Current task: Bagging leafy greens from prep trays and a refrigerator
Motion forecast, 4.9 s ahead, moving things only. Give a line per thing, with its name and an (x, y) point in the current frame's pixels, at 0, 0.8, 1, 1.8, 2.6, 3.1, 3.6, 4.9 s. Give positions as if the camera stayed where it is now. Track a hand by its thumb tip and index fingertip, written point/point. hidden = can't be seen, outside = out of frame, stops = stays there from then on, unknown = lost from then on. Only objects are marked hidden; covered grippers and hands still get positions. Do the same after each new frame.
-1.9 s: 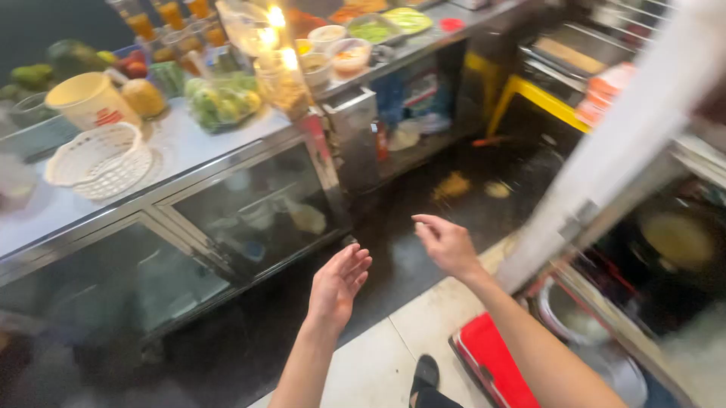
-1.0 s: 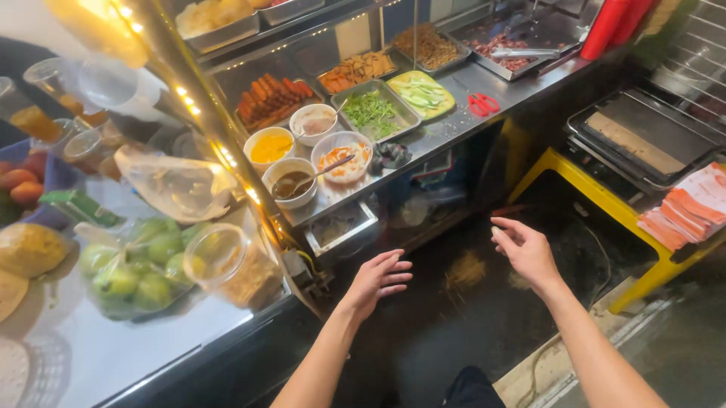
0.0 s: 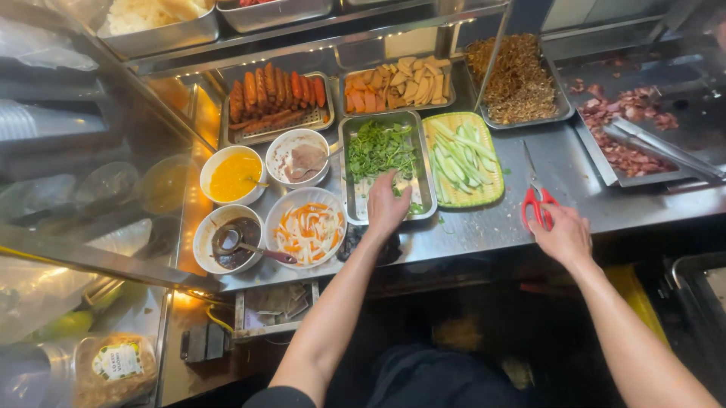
left hand: (409, 188)/(397, 170) (372, 156)/(370, 153) (369, 183)/(372, 175) (370, 196)/(373, 205) (369, 191)/(375, 180) (376, 167)/(374, 164) (370, 184)/(378, 182) (343, 170)/(357, 172)
right hand: (531, 222)/(541, 207) (542, 198)/(551, 175) (541, 199)/(549, 176) (542, 202)/(553, 179) (539, 201)/(555, 179) (538, 202)/(555, 178) (537, 201)/(554, 179) (489, 164)/(494, 156)

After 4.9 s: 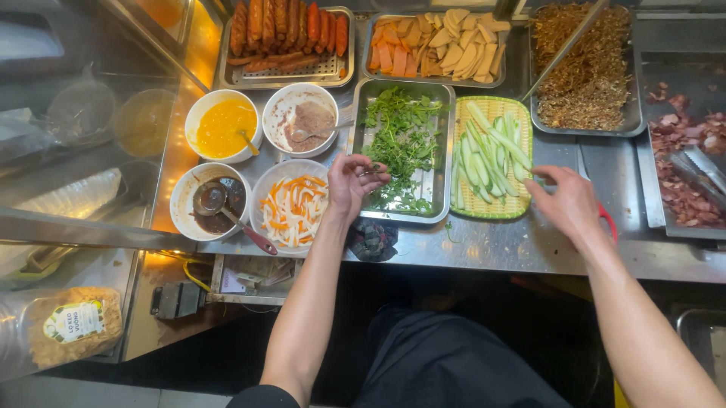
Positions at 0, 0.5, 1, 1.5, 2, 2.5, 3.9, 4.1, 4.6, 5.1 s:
small bunch of wilted herb scraps: (369, 171) (364, 186) stops
left hand: (352, 156)/(368, 162) (383, 178)/(378, 175) (367, 165)/(381, 166) (362, 164)/(376, 169) (362, 165)/(375, 168) (357, 164)/(370, 174) stops
right hand: (524, 182)/(532, 171) (398, 149)/(398, 144) (413, 138)/(417, 137) (404, 181)/(394, 186) (403, 190)/(395, 192) (393, 185)/(383, 180) (398, 155)/(399, 151) (402, 151)/(405, 148) (397, 150)/(396, 145) (385, 156)/(387, 152)

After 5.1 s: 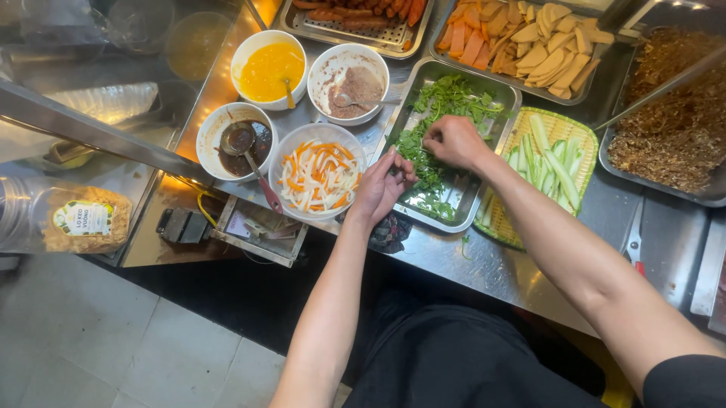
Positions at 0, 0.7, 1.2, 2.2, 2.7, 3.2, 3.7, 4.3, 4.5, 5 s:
left hand: (391, 150)/(398, 164) (389, 147)/(397, 162) (384, 144)/(392, 164) (395, 151)/(408, 144) (394, 153)/(407, 144) (408, 157)/(417, 144) (423, 161)/(424, 158) (418, 152)/(422, 158) (413, 152)/(423, 155) (408, 151)/(421, 153)
right hand: (422, 147)/(426, 144) (449, 128)/(451, 127) (454, 135)/(444, 136) (442, 151)/(442, 143) (418, 161)/(421, 160) (428, 146)/(430, 151) (441, 125)/(440, 129) (459, 126)/(461, 131) (443, 137)/(446, 133) (437, 139)/(440, 138)

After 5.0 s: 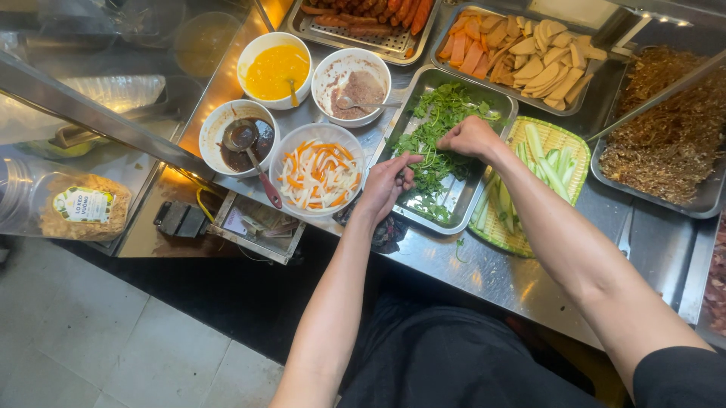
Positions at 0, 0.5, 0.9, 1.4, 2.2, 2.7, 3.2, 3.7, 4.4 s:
small bunch of wilted herb scraps: hidden hidden (401, 175) (399, 170) (505, 154) (528, 220) (482, 278) (411, 258) (385, 236)
left hand: (407, 154)/(419, 157) (406, 152)/(418, 155) (410, 152)/(420, 154) (401, 149)/(414, 149) (395, 143)/(405, 127) (415, 210)/(426, 212) (473, 265)/(492, 283) (426, 231)/(440, 239) (393, 211)/(409, 217)
right hand: (435, 145)/(439, 144) (444, 129)/(448, 134) (446, 123)/(439, 131) (441, 134)/(438, 148) (513, 130)/(496, 125) (535, 195)/(521, 191) (480, 253)/(490, 230) (437, 221)/(440, 206) (471, 184)/(473, 177)

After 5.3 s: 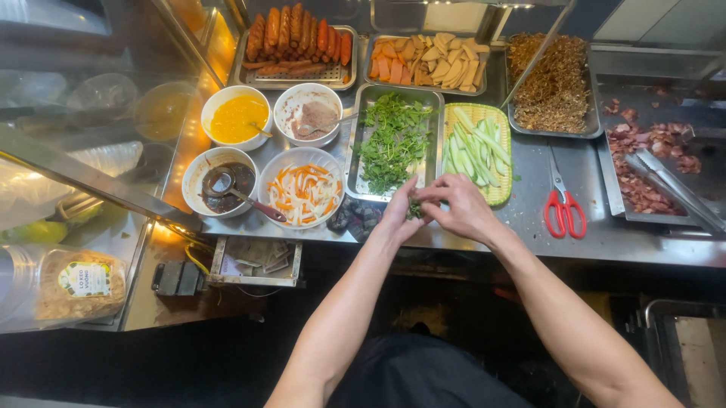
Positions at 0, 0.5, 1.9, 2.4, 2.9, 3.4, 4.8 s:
small bunch of wilted herb scraps: (415, 210) (386, 234) hidden hidden hidden hidden outside
left hand: (416, 173)/(434, 187) (389, 201)/(393, 219) (253, 283)/(290, 272) outside outside outside outside
right hand: (424, 208)/(416, 200) (439, 223)/(441, 218) (286, 332)/(255, 328) outside outside outside outside

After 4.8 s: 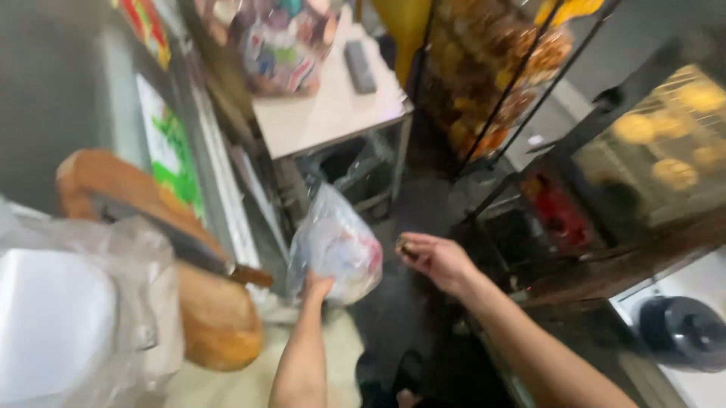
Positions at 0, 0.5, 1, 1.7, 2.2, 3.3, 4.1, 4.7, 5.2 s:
small bunch of wilted herb scraps: (405, 248) (365, 258) (335, 254) hidden hidden hidden hidden hidden hidden
translucent plastic trash bag: (335, 249) (325, 244) (323, 257) (447, 336) hidden hidden hidden hidden hidden
left hand: (331, 280)/(305, 272) (337, 280)/(319, 260) (374, 297)/(376, 289) outside/(682, 407) outside unknown
right hand: (404, 247)/(403, 234) (364, 255)/(365, 246) (341, 249)/(335, 237) outside/(691, 383) outside unknown

